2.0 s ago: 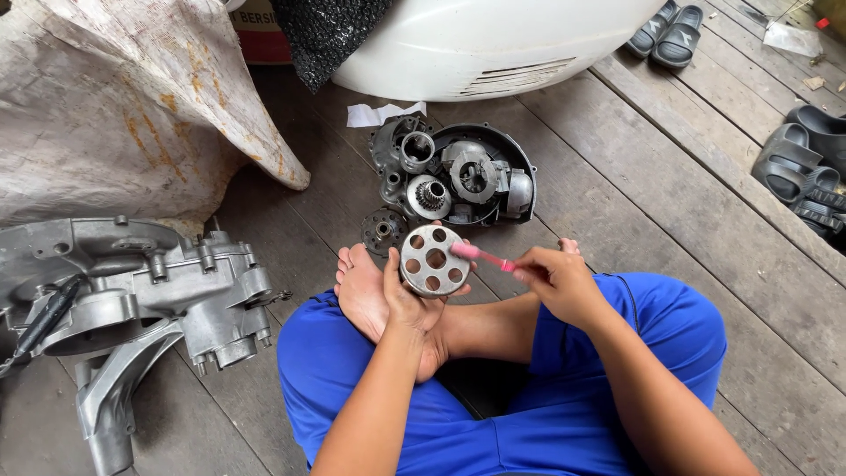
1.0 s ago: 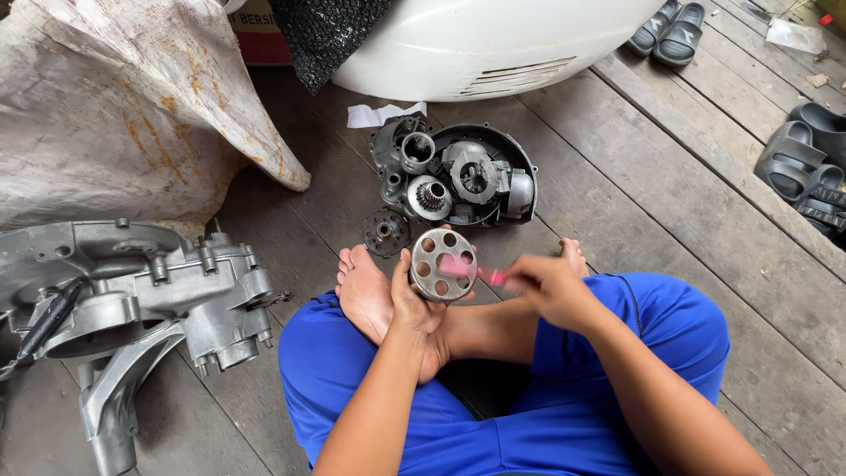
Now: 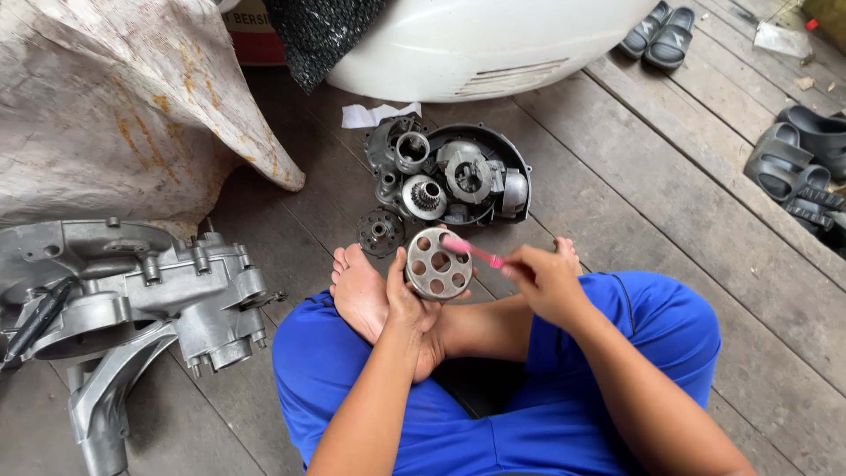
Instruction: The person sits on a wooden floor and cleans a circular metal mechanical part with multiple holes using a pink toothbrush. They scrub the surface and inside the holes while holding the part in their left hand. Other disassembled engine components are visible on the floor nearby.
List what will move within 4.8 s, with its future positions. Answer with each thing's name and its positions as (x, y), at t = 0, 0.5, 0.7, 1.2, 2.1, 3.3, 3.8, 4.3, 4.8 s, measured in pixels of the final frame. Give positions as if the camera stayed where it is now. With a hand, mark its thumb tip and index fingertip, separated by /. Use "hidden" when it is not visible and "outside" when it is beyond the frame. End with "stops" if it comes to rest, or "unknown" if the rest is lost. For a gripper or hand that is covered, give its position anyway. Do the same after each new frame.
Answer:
round metal part with holes: (439, 263) (446, 269) (446, 268) (451, 268) (420, 252) (436, 253) (419, 257) (425, 260) (445, 278)
pink toothbrush: (484, 255) (468, 273) (471, 266) (466, 274) (472, 291) (453, 277) (474, 267) (457, 296) (464, 296)
left hand: (404, 238)/(438, 237) (412, 231)/(448, 241) (412, 227)/(450, 239) (419, 238)/(453, 244) (380, 246)/(410, 237) (388, 228)/(415, 220) (375, 233)/(409, 223) (384, 234)/(419, 230) (413, 242)/(452, 242)
right hand: (501, 281)/(497, 275) (491, 279)/(491, 275) (493, 277)/(494, 275) (488, 282)/(488, 280) (491, 299)/(490, 295) (475, 293)/(478, 291) (491, 288)/(493, 283) (482, 303)/(484, 300) (491, 296)/(491, 295)

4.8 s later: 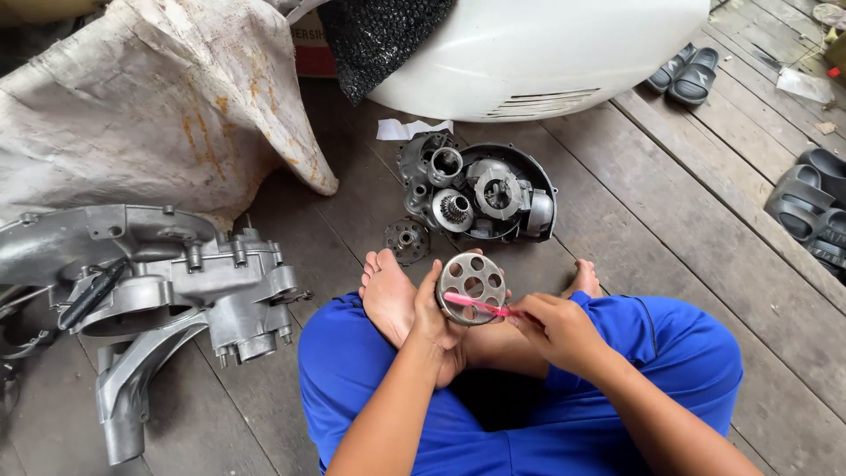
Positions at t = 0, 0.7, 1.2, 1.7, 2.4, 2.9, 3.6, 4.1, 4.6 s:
pink toothbrush: (488, 308) (497, 296) (504, 277) (500, 279) (496, 296) (500, 287) (499, 285) (510, 273) (516, 279)
left hand: (444, 252)/(480, 255) (460, 252)/(488, 259) (467, 250)/(490, 259) (462, 256)/(487, 263) (460, 253)/(487, 263) (456, 264)/(487, 265) (461, 256)/(485, 265) (457, 260)/(484, 270) (452, 259)/(480, 269)
right hand: (514, 310)/(514, 309) (521, 303)/(522, 300) (524, 293)/(524, 291) (518, 291)/(524, 291) (514, 301)/(517, 300) (514, 303)/(517, 298) (513, 304)/(515, 299) (523, 294)/(524, 289) (535, 292)/(537, 288)

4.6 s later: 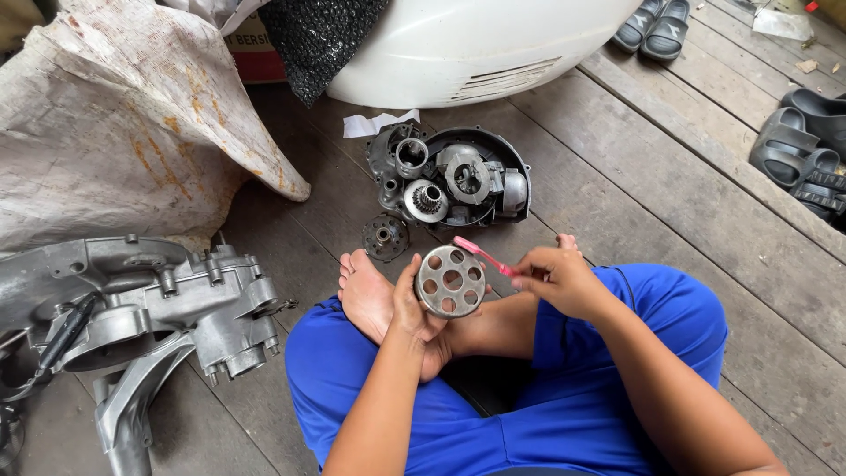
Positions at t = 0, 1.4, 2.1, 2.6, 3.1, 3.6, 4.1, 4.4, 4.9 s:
pink toothbrush: (492, 260) (498, 261) (490, 299) (485, 278) (487, 253) (490, 253) (489, 268) (488, 287) (487, 267)
right hand: (512, 271)/(514, 267) (516, 269)/(516, 264) (507, 297)/(512, 292) (502, 286)/(504, 283) (501, 277)/(505, 272) (507, 272)/(507, 267) (507, 284)/(511, 277) stops

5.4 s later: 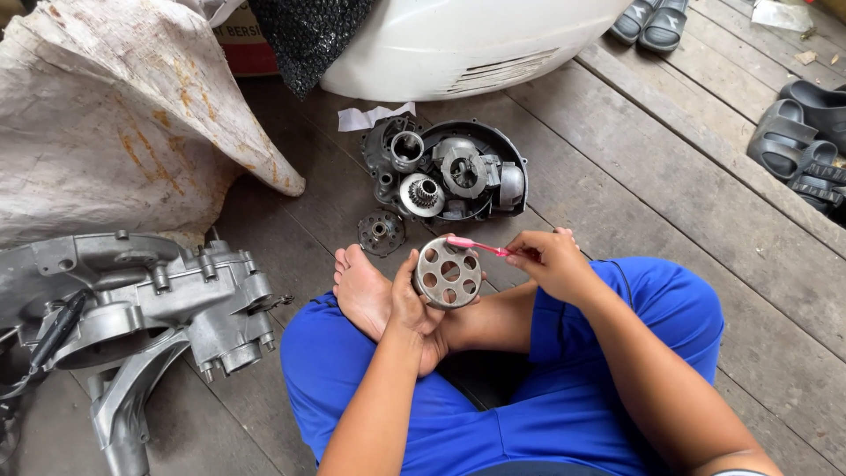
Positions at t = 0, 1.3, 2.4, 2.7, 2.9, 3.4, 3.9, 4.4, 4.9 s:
round metal part with holes: (448, 272) (448, 277) (450, 275) (450, 276) (450, 276) (449, 275) (445, 272) (438, 271) (427, 266)
pink toothbrush: (489, 249) (485, 292) (479, 301) (481, 257) (477, 276) (485, 257) (493, 258) (494, 289) (498, 289)
left hand: (418, 244)/(450, 236) (415, 250)/(452, 238) (423, 237)/(446, 241) (424, 235)/(446, 238) (421, 244)/(452, 236) (425, 232)/(449, 236) (409, 252)/(449, 237) (402, 253)/(442, 234) (388, 250)/(428, 234)
right hand: (501, 273)/(502, 269) (505, 284)/(503, 277) (499, 287)/(496, 280) (494, 278)/(493, 273) (494, 284)/(492, 280) (500, 277)/(500, 273) (513, 274)/(513, 269) (513, 283)/(515, 279) (510, 290)/(512, 284)

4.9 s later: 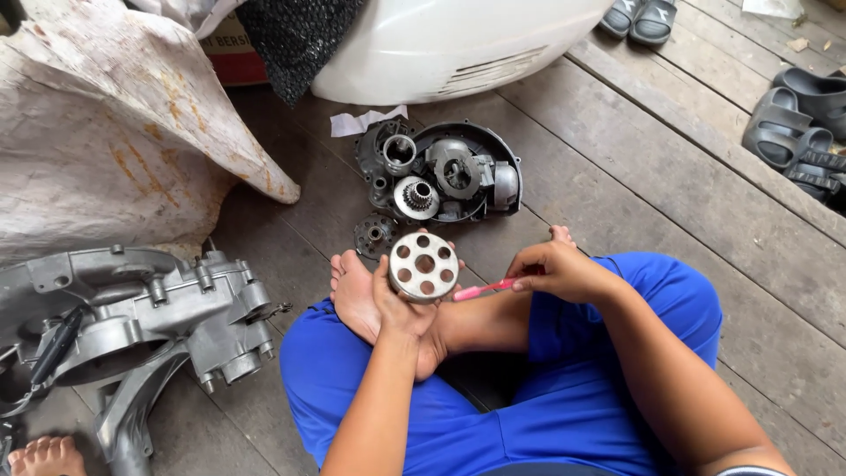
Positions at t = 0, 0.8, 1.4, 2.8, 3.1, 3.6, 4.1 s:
pink toothbrush: (494, 287) (492, 261) (495, 255) (494, 259) (490, 262) (491, 257) (489, 270)
right hand: (507, 287)/(509, 282) (508, 267)/(510, 264) (511, 263)/(512, 258) (510, 270)/(511, 268) (507, 276)/(508, 274) stops

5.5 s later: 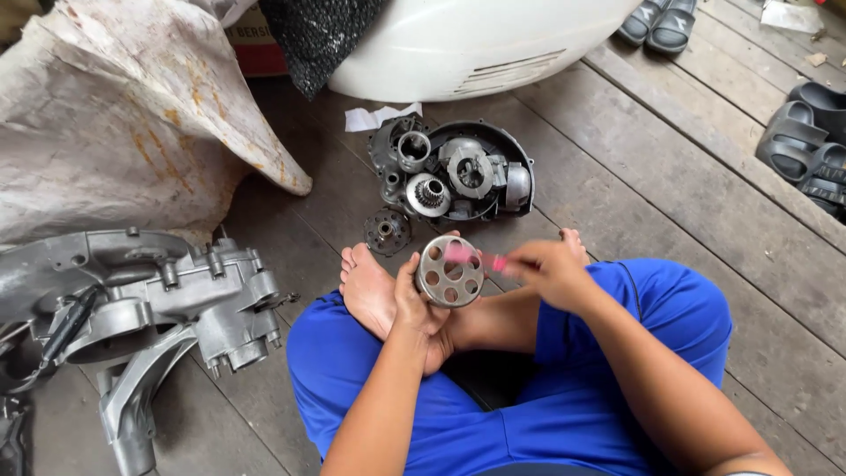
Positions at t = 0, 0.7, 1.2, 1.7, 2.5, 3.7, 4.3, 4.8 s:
pink toothbrush: (486, 259) (483, 289) (473, 296) (472, 273) (488, 261) (502, 269) (501, 256) (503, 268)
left hand: (422, 235)/(450, 237) (427, 241)/(454, 237) (430, 241)/(454, 238) (430, 248)/(454, 246) (419, 245)/(454, 241) (412, 253)/(446, 237) stops
right hand: (502, 277)/(501, 269) (507, 282)/(505, 275) (497, 286)/(494, 278) (494, 281)/(492, 277) (509, 273)/(510, 270) (524, 277)/(522, 273) stops

